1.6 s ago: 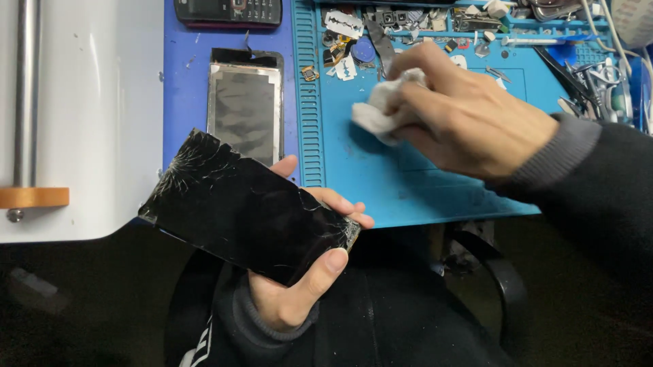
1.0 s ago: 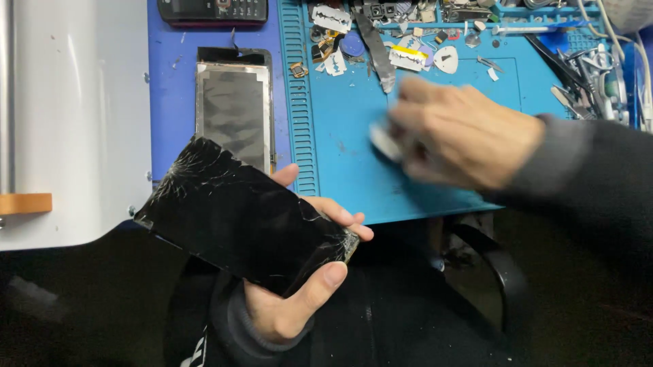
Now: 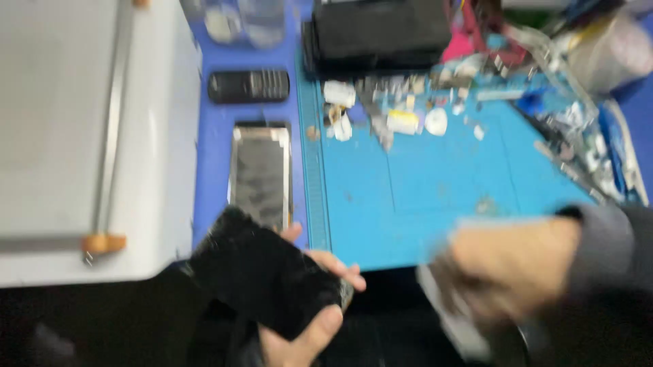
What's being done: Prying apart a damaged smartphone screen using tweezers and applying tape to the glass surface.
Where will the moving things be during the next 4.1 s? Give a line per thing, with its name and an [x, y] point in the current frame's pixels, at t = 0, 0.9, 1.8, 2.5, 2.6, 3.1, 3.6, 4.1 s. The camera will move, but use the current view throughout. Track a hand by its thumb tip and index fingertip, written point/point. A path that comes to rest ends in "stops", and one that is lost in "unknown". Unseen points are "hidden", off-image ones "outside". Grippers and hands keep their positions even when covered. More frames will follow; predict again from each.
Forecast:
cracked black phone screen: [265, 273] [313, 247] [353, 246] [371, 242] [377, 243] [387, 245] [379, 237] [363, 224]
white cleaning cloth: [454, 311] [444, 205] [466, 235] [569, 304] [629, 340] [537, 255] [471, 286] [633, 184]
left hand: [340, 309]/[292, 226] [382, 284]/[337, 197] [414, 302]/[369, 202] [422, 291]/[386, 207] [421, 295]/[389, 210] [435, 298]/[402, 214] [429, 292]/[386, 204] [421, 276]/[382, 199]
right hand: [476, 312]/[458, 316] [469, 219]/[450, 202] [467, 246]/[453, 226] [600, 312]/[571, 315] [590, 276]/[558, 276] [557, 265]/[529, 264] [532, 297]/[498, 288] [611, 208]/[600, 185]

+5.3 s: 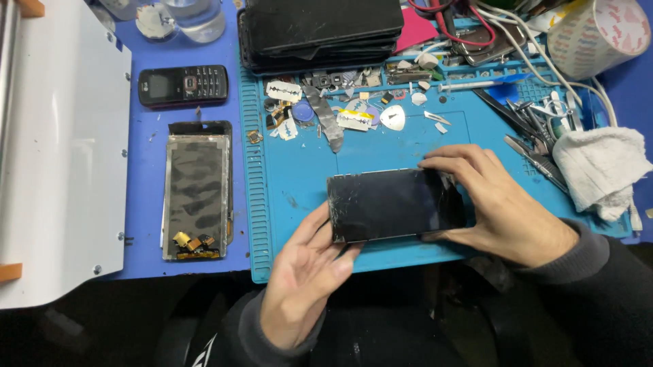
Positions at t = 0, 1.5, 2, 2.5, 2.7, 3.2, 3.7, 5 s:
cracked black phone screen: [398, 205] [428, 196] stops
roll of clear tape: [600, 37] [600, 37] [600, 37] [600, 37] [628, 9] outside [427, 198] [426, 214]
right hand: [431, 244]/[422, 166] outside outside outside [644, 20]/outside outside [484, 228]/[485, 217] [461, 254]/[468, 230]

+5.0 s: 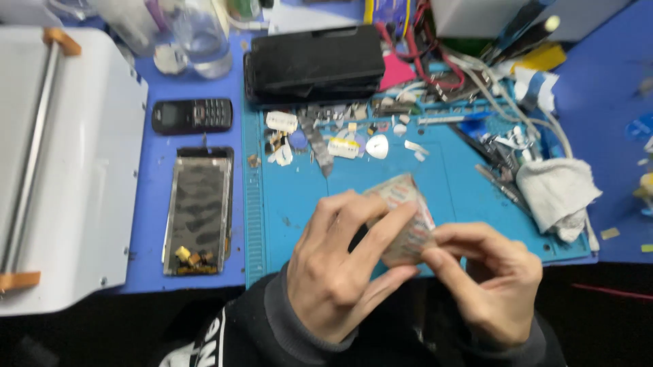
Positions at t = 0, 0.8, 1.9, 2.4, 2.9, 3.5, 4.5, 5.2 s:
roll of clear tape: [400, 219] [433, 228] [426, 229] [416, 247] [381, 285] [369, 277] [432, 249] [452, 265]
left hand: [412, 271]/[411, 210] [419, 273]/[384, 281] [418, 276]/[401, 242] [378, 268]/[374, 264] [357, 290]/[355, 281] [343, 280]/[340, 274] [306, 265]/[305, 262] [308, 266]/[308, 231]
right hand: [432, 259]/[437, 237] [428, 279]/[436, 262] [425, 275]/[432, 255] [419, 290]/[423, 269] [396, 351]/[404, 313] [384, 332]/[378, 295] [445, 289]/[412, 249] [497, 307]/[451, 250]

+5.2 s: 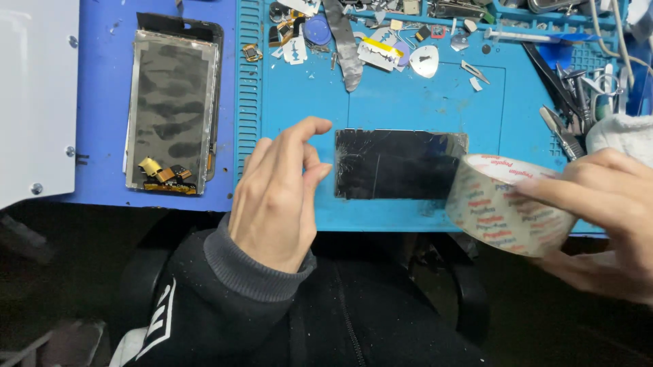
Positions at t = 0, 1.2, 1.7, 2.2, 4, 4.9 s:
roll of clear tape: [512, 206] [540, 189] [532, 166] [536, 173] [524, 166] [523, 167]
left hand: [317, 172]/[326, 125] [318, 171]/[319, 137] [320, 169]/[313, 137] [324, 167]/[321, 131] stops
right hand: [529, 250]/[509, 180] [568, 175]/[516, 170] [545, 172]/[502, 156] [555, 169]/[512, 180] [526, 187]/[486, 155] [518, 185]/[476, 161]

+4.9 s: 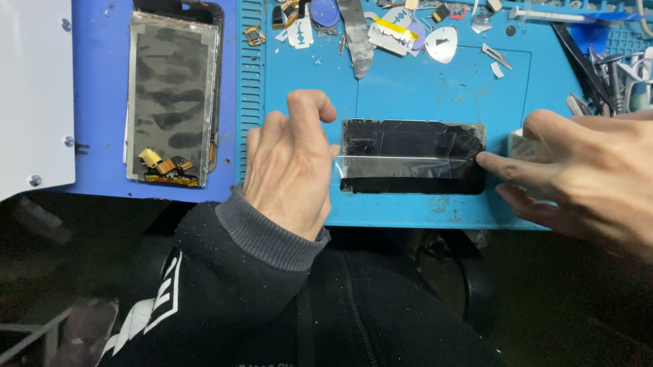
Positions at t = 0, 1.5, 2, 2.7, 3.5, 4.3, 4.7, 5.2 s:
roll of clear tape: [537, 155] [537, 150] [539, 146] stops
left hand: [322, 150]/[326, 113] [311, 148]/[327, 104] [308, 117]/[304, 67] [494, 242]/[469, 124] [406, 225]/[362, 130] [403, 245]/[375, 145] [477, 272]/[489, 152] [461, 246]/[456, 126]
right hand: [530, 174]/[487, 147] [549, 160]/[493, 138] [566, 142]/[506, 128] [526, 173]/[496, 140] [549, 161]/[501, 133] [546, 156]/[503, 130] [531, 173]/[504, 142] [535, 166]/[508, 139]

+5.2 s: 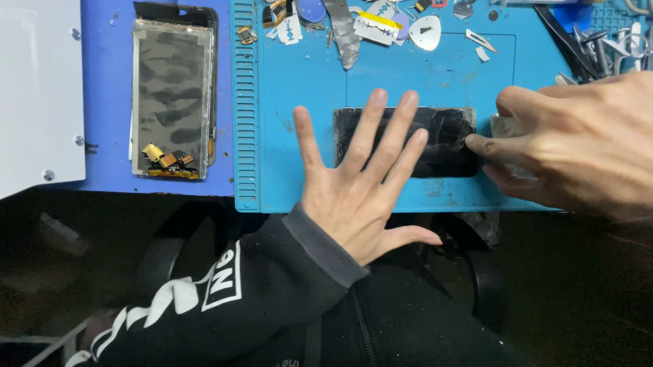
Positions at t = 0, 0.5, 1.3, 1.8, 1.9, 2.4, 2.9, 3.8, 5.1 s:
roll of clear tape: [516, 138] [521, 147] [524, 147] [525, 145] [526, 146] [525, 146] [524, 147] [531, 154] [560, 141]
left hand: [445, 240]/[426, 124] [473, 243]/[464, 141] [487, 240]/[449, 155] [492, 223]/[469, 116] [485, 222]/[468, 117] [424, 219]/[399, 114] [374, 215]/[325, 113] [497, 243]/[453, 127] [503, 268]/[515, 149]
right hand: [512, 159]/[484, 136] [517, 160]/[491, 119] [520, 167]/[514, 117] [528, 160]/[500, 107] [532, 161]/[500, 107] [500, 167]/[488, 111] [503, 167]/[481, 115] [507, 182]/[490, 92] [635, 180]/outside

